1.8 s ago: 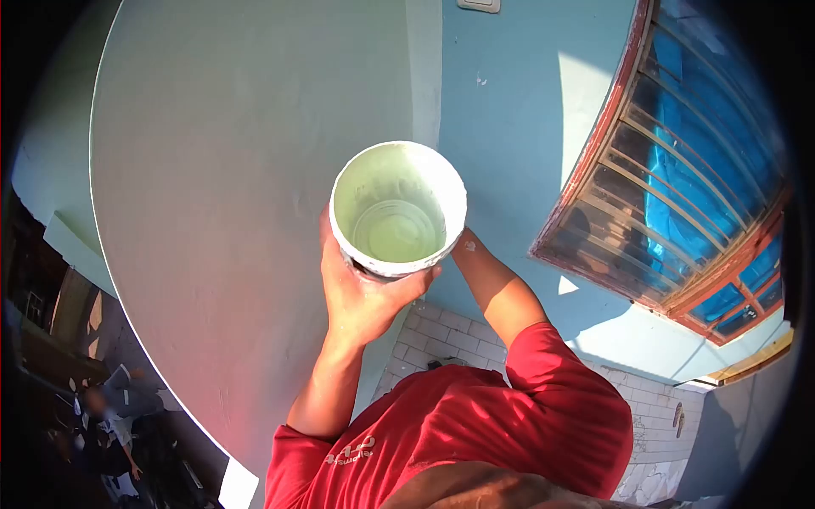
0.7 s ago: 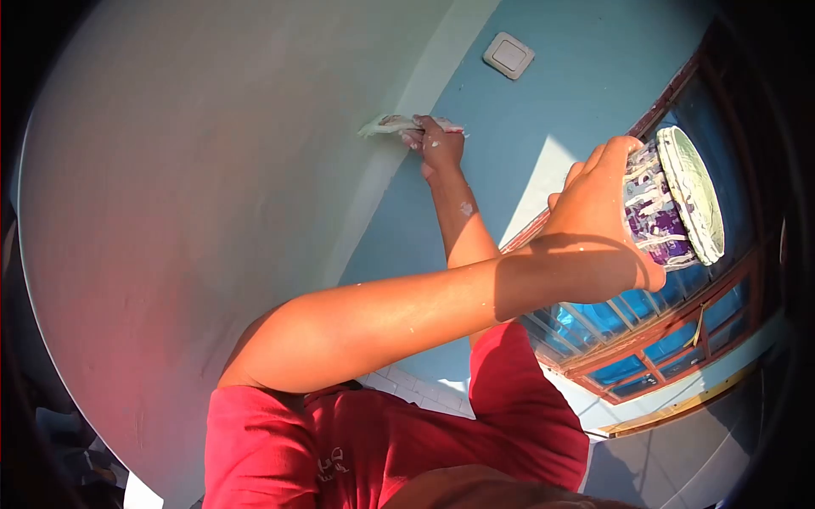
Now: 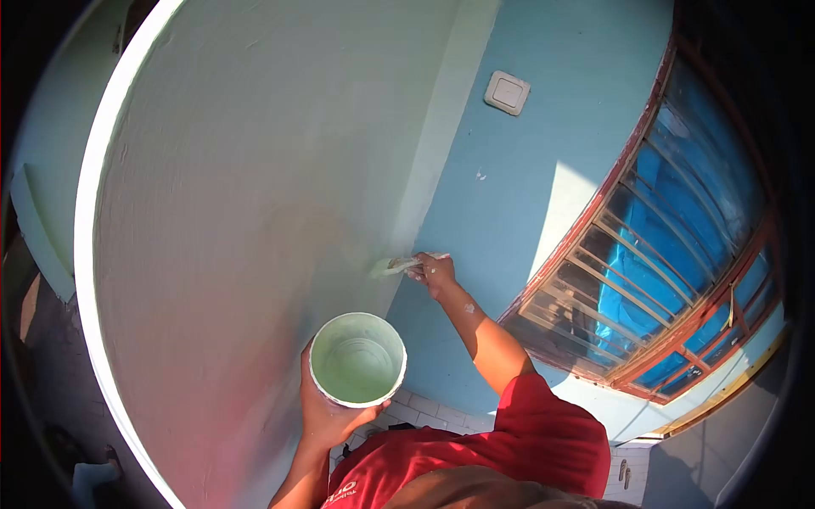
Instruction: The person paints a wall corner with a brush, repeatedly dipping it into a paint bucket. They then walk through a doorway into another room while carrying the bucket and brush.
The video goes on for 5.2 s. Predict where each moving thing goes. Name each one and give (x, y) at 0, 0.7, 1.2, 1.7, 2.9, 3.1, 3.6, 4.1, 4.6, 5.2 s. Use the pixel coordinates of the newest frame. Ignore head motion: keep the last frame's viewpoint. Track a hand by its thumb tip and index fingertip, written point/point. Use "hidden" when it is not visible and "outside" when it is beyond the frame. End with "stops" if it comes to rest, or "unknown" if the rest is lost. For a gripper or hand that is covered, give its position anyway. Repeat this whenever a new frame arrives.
small white and purple paint bucket: (358, 361) (381, 350) (380, 350) (383, 357) (379, 358) (384, 348) (383, 315) (384, 327) (380, 353) (366, 410)
flat paintbrush: (405, 265) (492, 10) (451, 91) (454, 72) (435, 139) (450, 82) outside (435, 124) (457, 37) (443, 260)
left hand: (389, 406)/(338, 340) (408, 392)/(356, 325) (400, 390)/(356, 319) (405, 395)/(358, 325) (397, 397)/(353, 329) (406, 388)/(358, 317) (409, 352)/(356, 284) (407, 366)/(357, 295) (403, 390)/(352, 322) (395, 445)/(340, 387)
right hand: (416, 248)/(417, 251) (499, 10)/(495, 5) (444, 122)/(445, 115) (447, 96)/(449, 90) (428, 162)/(430, 157) (456, 85)/(453, 79) outside (443, 127)/(440, 124) (462, 51)/(458, 45) (467, 260)/(467, 259)

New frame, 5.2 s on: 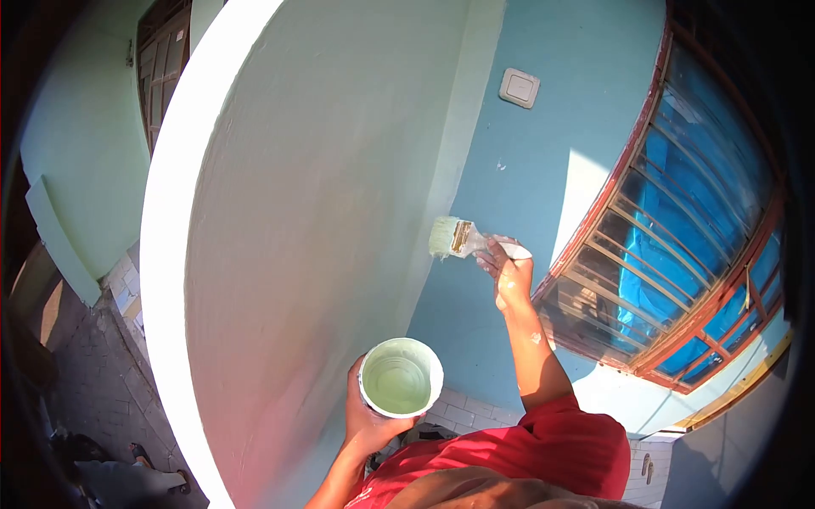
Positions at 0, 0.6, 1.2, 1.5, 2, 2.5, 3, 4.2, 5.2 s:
small white and purple paint bucket: (400, 378) (419, 430) (490, 419) (502, 421) (491, 420) (480, 406) (491, 402) (431, 337) (433, 339)
flat paintbrush: (469, 239) (520, 358) (558, 452) (522, 446) (504, 437) (535, 417) (542, 385) (491, 29) (479, 27)
left hand: (427, 412)/(375, 357) (442, 458)/(398, 414) (496, 441)/(470, 393) (501, 434)/(492, 401) (491, 432)/(482, 402) (479, 430)/(461, 387) (492, 429)/(465, 383) (434, 364)/(402, 317) unknown
right hand: (491, 239)/(491, 238) (551, 350)/(538, 360) (564, 471)/(579, 465) (527, 460)/(524, 453) (510, 448)/(506, 439) (553, 418)/(554, 414) (561, 392)/(559, 392) (498, 30)/(490, 20) (485, 23)/(483, 22)

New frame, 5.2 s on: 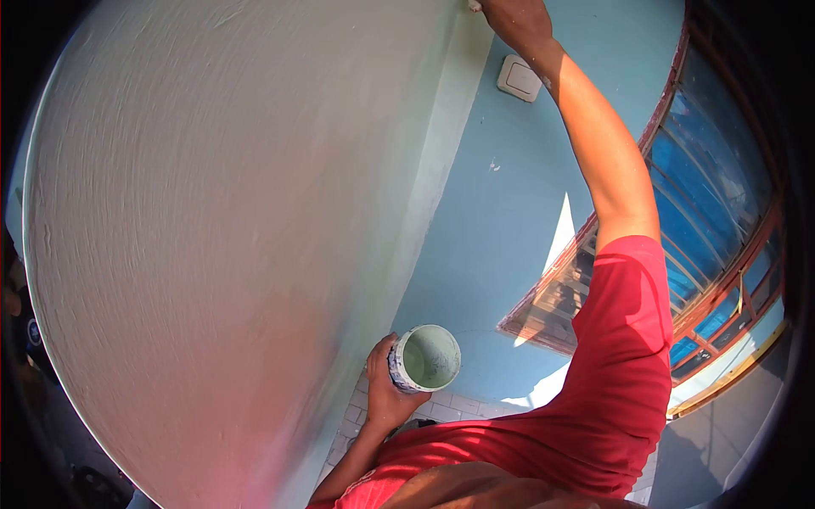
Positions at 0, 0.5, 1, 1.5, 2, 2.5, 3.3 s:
small white and purple paint bucket: (420, 364) (421, 365) (422, 366) (421, 368) (415, 369) (424, 374) (417, 385)
flat paintbrush: (475, 5) (447, 122) (436, 171) (467, 87) (453, 132) (433, 189) (447, 180)
right hand: (483, 0)/outside (453, 133)/(450, 124) (431, 189)/(434, 185) (467, 88)/(467, 79) (454, 148)/(450, 142) (440, 192)/(438, 188) (446, 196)/(442, 189)

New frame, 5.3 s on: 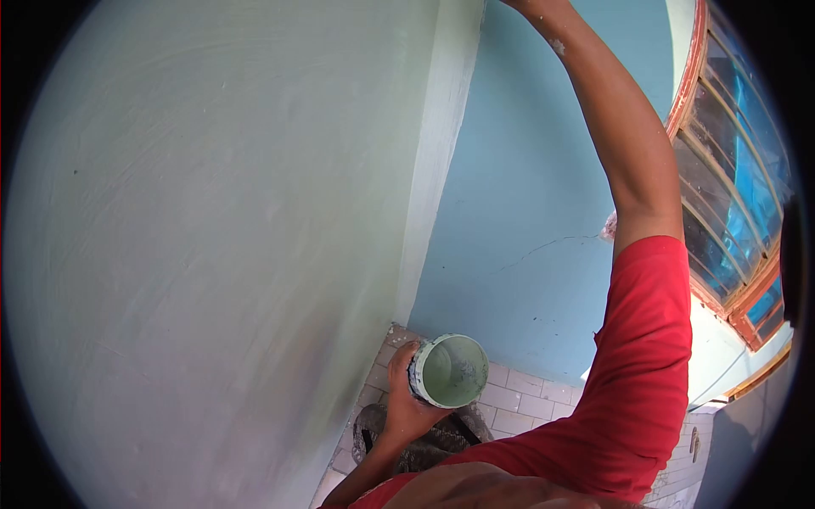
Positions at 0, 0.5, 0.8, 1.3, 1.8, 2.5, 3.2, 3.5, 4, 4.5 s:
small white and purple paint bucket: (448, 372) (443, 407) (444, 408) (440, 409) (438, 411) (439, 414) (442, 403) (446, 402) stops
flat paintbrush: hidden (426, 127) (468, 26) (433, 155) (436, 155) (439, 154) (437, 180) (441, 186) (501, 76) (442, 174)
left hand: (457, 401)/(414, 348) (446, 429)/(413, 383) (447, 431)/(413, 386) (444, 434)/(407, 388) (445, 434)/(405, 390) (446, 437)/(407, 393) (445, 425)/(410, 381) (449, 426)/(416, 380) unknown
right hand: outside (437, 130)/(437, 127) outside (426, 171)/(435, 162) (470, 32)/(467, 33) (442, 154)/(439, 148) (440, 202)/(446, 194) (452, 194)/(457, 185) (500, 66)/(502, 58) (430, 196)/(436, 186)

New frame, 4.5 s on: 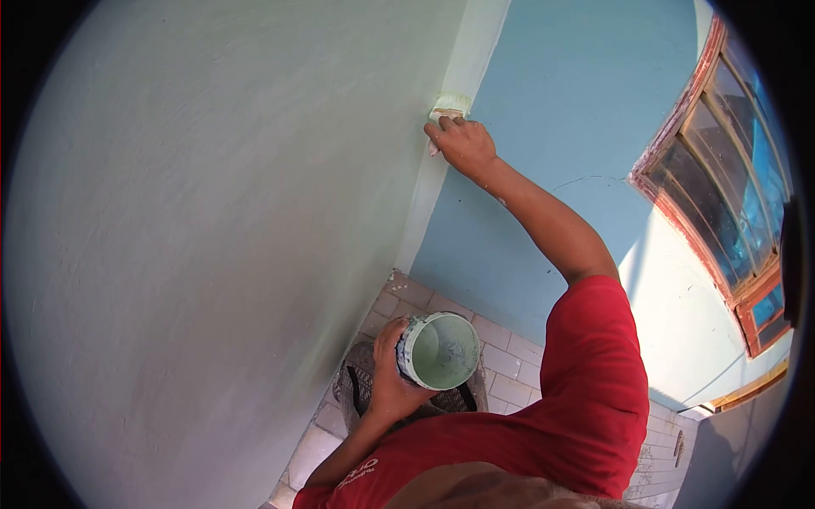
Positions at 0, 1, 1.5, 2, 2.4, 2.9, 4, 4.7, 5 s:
small white and purple paint bucket: (438, 351) (440, 346) (441, 344) (441, 342) (413, 312) (441, 288) (443, 274) (460, 295) (459, 295)
flat paintbrush: (446, 117) (450, 117) (483, 31) (451, 144) (493, 212) (462, 298) (487, 272) (465, 298) (473, 305)
right hand: (433, 139)/(439, 129) (441, 140)/(441, 128) (487, 39)/(488, 32) (447, 163)/(448, 154) (506, 213)/(517, 209) (463, 316)/(475, 295) (549, 261)/(527, 271) (478, 312)/(475, 300) (472, 317)/(469, 305)

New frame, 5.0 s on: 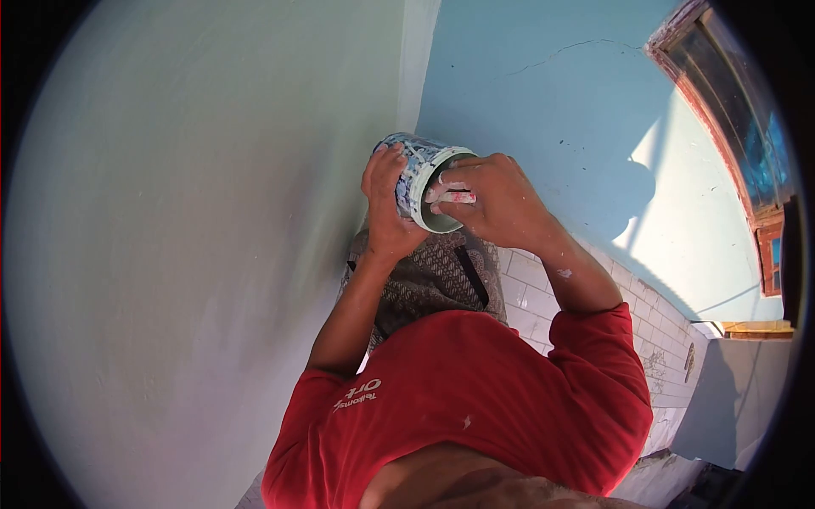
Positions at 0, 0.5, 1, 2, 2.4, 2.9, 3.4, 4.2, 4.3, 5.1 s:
small white and purple paint bucket: (427, 183) (427, 172) (425, 166) (416, 184) (406, 205) (406, 206) (405, 209) (397, 219) (394, 220) (402, 222)
flat paintbrush: (442, 193) (456, 177) (482, 148) (511, 6) hidden hidden outside (408, 51) (401, 64) (407, 50)
left hand: (441, 200)/(401, 155) (435, 202)/(390, 147) (438, 202)/(386, 147) (431, 219)/(377, 172) (423, 238)/(369, 197) (424, 240)/(370, 198) (422, 242)/(369, 199) (413, 249)/(361, 207) (411, 251)/(359, 209) (417, 255)/(367, 209)
right hand: (441, 208)/(437, 193) (486, 170)/(486, 163) (528, 159)/(528, 161) (555, 24)/(549, 28) unknown

